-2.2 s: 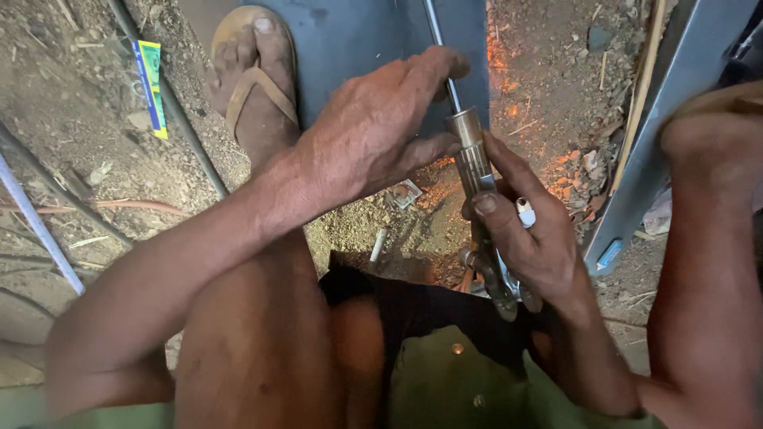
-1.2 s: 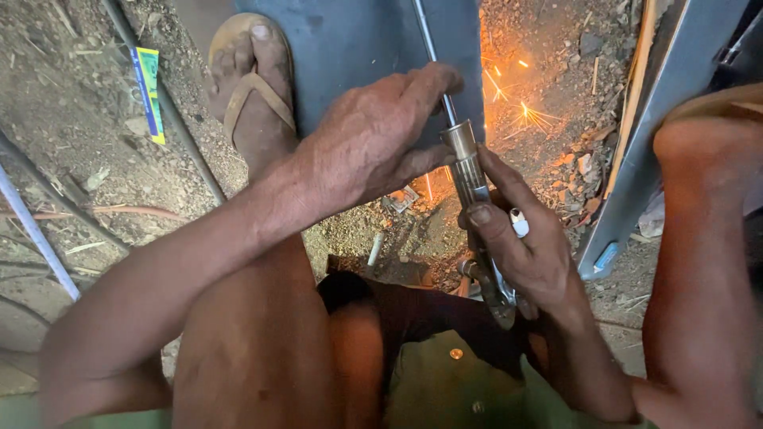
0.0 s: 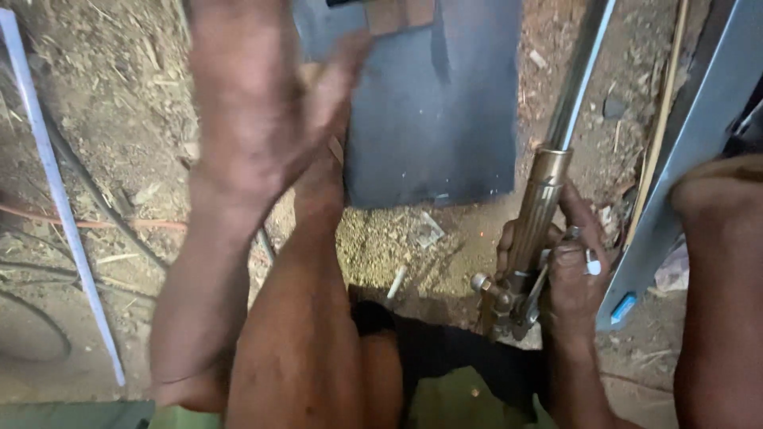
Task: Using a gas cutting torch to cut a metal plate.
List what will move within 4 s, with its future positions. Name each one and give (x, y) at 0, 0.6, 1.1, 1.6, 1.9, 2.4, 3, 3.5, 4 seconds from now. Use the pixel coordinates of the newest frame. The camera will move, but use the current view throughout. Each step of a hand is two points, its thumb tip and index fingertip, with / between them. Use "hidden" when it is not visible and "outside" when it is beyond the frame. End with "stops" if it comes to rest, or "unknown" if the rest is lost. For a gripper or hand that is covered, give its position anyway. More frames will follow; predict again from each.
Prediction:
gas cutting torch: (550, 169) (501, 115) (476, 115) (465, 103) (455, 101) (458, 96) (460, 98) stops
metal cutting guide with black handle: (381, 10) (371, 29) (337, 28) (373, 5) (368, 8) (370, 12) (375, 3) (387, 3) (388, 6)
white cigarette: (593, 263) (555, 208) (537, 201) (523, 186) (512, 184) (516, 179) stops
left hand: (370, 24)/outside (354, 6)/outside outside outside outside (336, 47)/(328, 42) (335, 53)/(326, 50) stops
right hand: (567, 237)/(559, 178) (519, 189)/(520, 123) (499, 179)/(498, 122) (483, 168)/(488, 114) (474, 169)/(481, 110) (478, 164)/(482, 109) (477, 165)/(481, 108) (479, 167)/(488, 114) (480, 171)/(489, 114)

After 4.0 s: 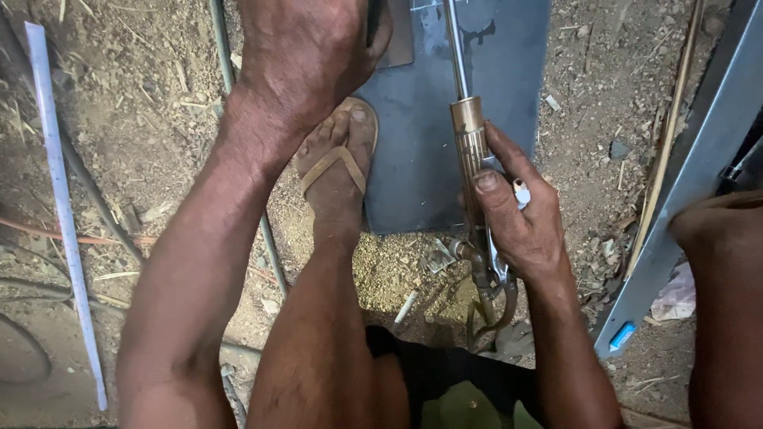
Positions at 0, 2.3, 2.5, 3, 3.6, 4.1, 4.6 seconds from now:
metal cutting guide with black handle: (389, 26) hidden (345, 35) stops

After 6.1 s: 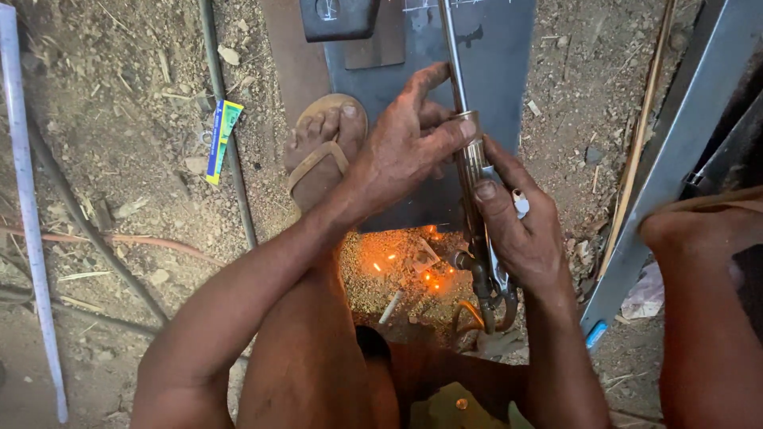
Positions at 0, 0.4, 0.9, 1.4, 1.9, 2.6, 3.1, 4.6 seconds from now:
gas cutting torch: (467, 127) (468, 129) (469, 131) (466, 135) (466, 141) (465, 145) (467, 149) (467, 161)
white cigarette: (521, 204) (521, 205) (522, 207) (520, 210) (520, 214) (519, 218) (519, 222) (519, 232)
left hand: (469, 129)/(444, 69) (466, 131)/(445, 70) (468, 132)/(445, 71) (466, 132)/(447, 76) (465, 135)/(445, 79) (466, 140)/(448, 83) (465, 143)/(447, 89) (466, 154)/(452, 99)
right hand: (482, 188)/(482, 143) (484, 191)/(483, 147) (485, 192)/(485, 146) (483, 195)/(483, 149) (482, 199)/(482, 155) (483, 205)/(483, 159) (483, 207)/(485, 163) (484, 218)/(483, 173)

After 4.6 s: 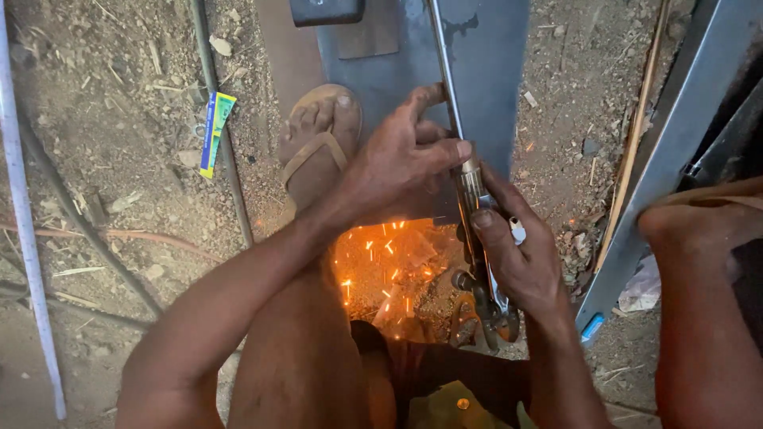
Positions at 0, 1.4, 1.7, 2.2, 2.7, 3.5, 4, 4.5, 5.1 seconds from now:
gas cutting torch: (465, 158) (464, 168) (464, 171) (464, 173) (465, 177) (462, 181) (460, 186) (460, 190) (459, 194)
white cigarette: (517, 231) (517, 241) (518, 243) (516, 246) (517, 250) (515, 254) (513, 258) (513, 261) (512, 265)
left hand: (464, 153)/(450, 95) (464, 158)/(451, 104) (464, 156)/(453, 104) (461, 160)/(447, 104) (463, 162)/(448, 107) (460, 164)/(449, 112) (458, 166)/(449, 116) stops
right hand: (482, 217)/(481, 171) (482, 226)/(483, 182) (482, 230)/(483, 185) (482, 233)/(484, 188) (479, 235)/(480, 190) (479, 242)/(479, 193) (479, 245)/(481, 200) (478, 250)/(479, 203) (479, 253)/(478, 205)

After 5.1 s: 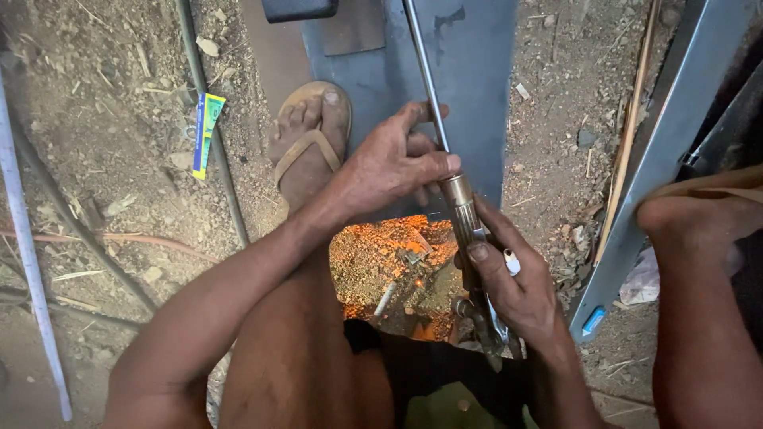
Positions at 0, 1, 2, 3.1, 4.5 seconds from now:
gas cutting torch: (455, 191) (455, 198) (455, 203) (454, 207) (465, 218)
white cigarette: (511, 262) (511, 270) (511, 274) (510, 278) (524, 297)
left hand: (452, 166)/(444, 115) (452, 163)/(441, 120) (450, 166)/(442, 125) (446, 169)/(442, 134) (455, 192)/(455, 163)
right hand: (477, 251)/(477, 201) (474, 256)/(472, 210) (478, 262)/(476, 212) (477, 267)/(477, 216) (489, 282)/(486, 228)

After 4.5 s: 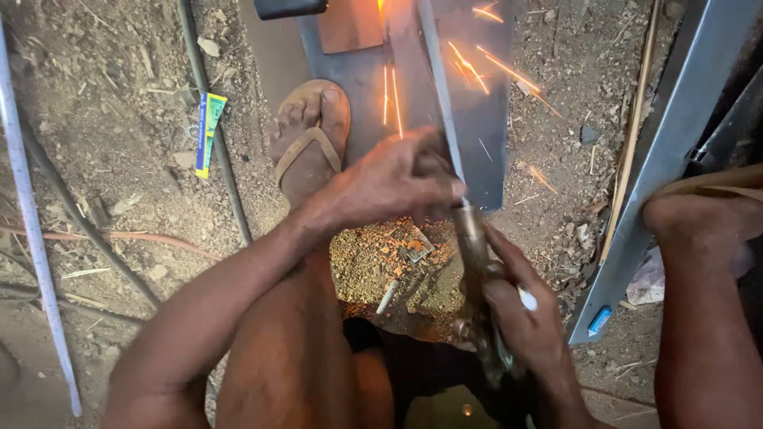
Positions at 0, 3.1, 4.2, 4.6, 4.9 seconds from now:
gas cutting torch: (466, 219) (759, 189) (552, 170) (464, 142) (472, 111)
metal cutting guide with black handle: (320, 14) (320, 14) (192, 51) (153, 32) outside
white cigarette: (527, 299) hidden (612, 269) (528, 213) (544, 193)
left hand: (455, 193)/(456, 164) (481, 123)/(471, 128) (190, 102)/(147, 90) (119, 47)/(91, 92) outside
right hand: (492, 284)/(488, 229) outside (592, 229)/(549, 177) (491, 197)/(481, 150) (496, 176)/(489, 124)

